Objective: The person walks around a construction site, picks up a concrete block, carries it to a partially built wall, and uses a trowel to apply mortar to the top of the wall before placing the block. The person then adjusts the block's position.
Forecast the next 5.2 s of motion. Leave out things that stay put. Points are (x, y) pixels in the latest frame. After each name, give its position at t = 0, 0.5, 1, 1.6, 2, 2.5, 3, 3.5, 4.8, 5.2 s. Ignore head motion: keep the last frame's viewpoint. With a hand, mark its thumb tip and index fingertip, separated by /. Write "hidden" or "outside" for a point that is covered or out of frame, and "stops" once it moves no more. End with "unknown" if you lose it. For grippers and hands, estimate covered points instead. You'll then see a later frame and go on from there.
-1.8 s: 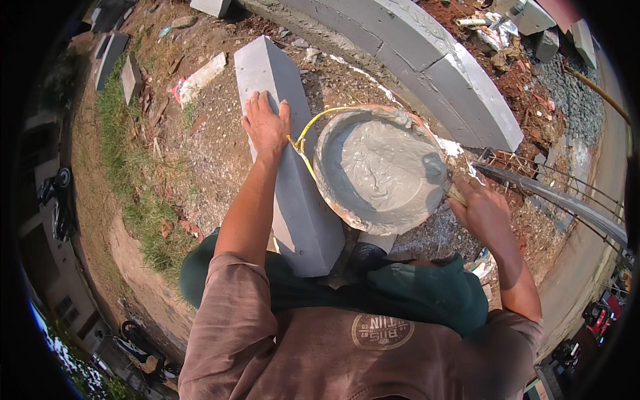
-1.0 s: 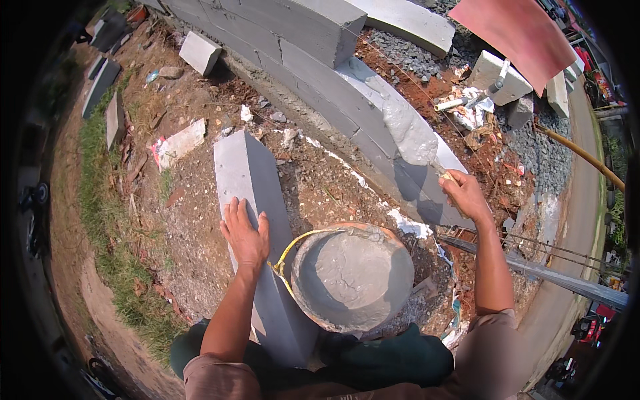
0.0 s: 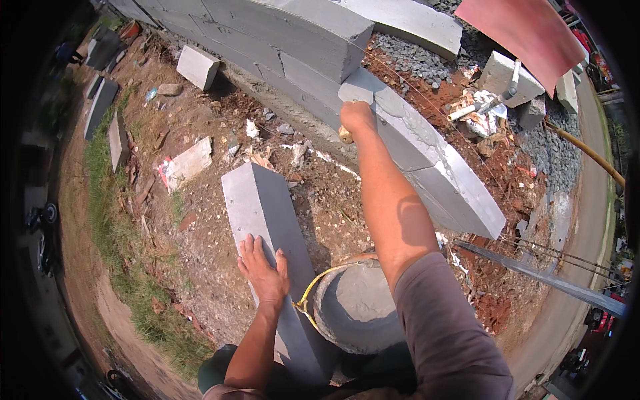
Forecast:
metal trowel with wooden handle: (355, 98) (437, 163) (360, 119) (450, 201) (450, 277) (395, 309) (476, 184) (488, 230) (487, 204) (478, 214)
right hand: (348, 102)/(354, 107) (428, 168)/(427, 175) (352, 146)/(366, 139) (449, 228)/(450, 226) (466, 320)/(471, 302) (421, 331)/(416, 316) (483, 221)/(489, 203) (489, 259)/(493, 246) (495, 232)/(502, 220) (481, 229)/(475, 232)

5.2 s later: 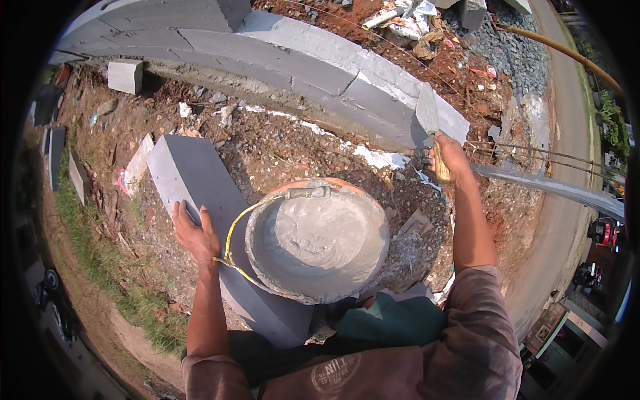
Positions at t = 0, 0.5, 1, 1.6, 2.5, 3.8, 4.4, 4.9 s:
metal trowel with wooden handle: (430, 120) (349, 83) (378, 110) (392, 140) (378, 219) (402, 131) (414, 147) (386, 215)
right hand: (438, 135)/(432, 141) (349, 99)/(360, 104) (381, 132)/(378, 137) (403, 174)/(410, 164) (418, 251)/(410, 234) (405, 160)/(409, 156) (425, 174)/(425, 172) (428, 248)/(437, 232)

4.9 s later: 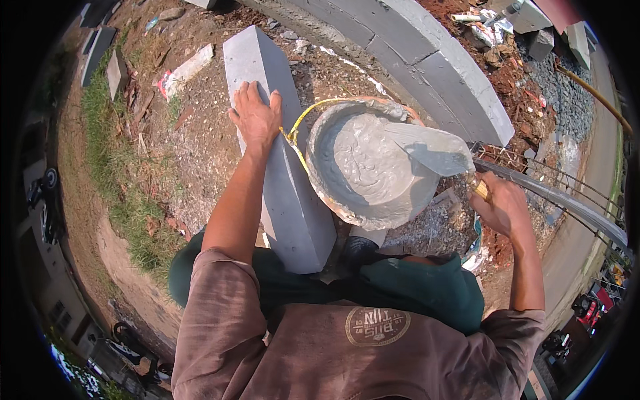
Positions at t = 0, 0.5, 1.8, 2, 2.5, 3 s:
metal trowel with wooden handle: (447, 157) (383, 181) outside outside outside outside
right hand: (477, 197)/(485, 186) (408, 204)/(410, 191) outside outside outside outside

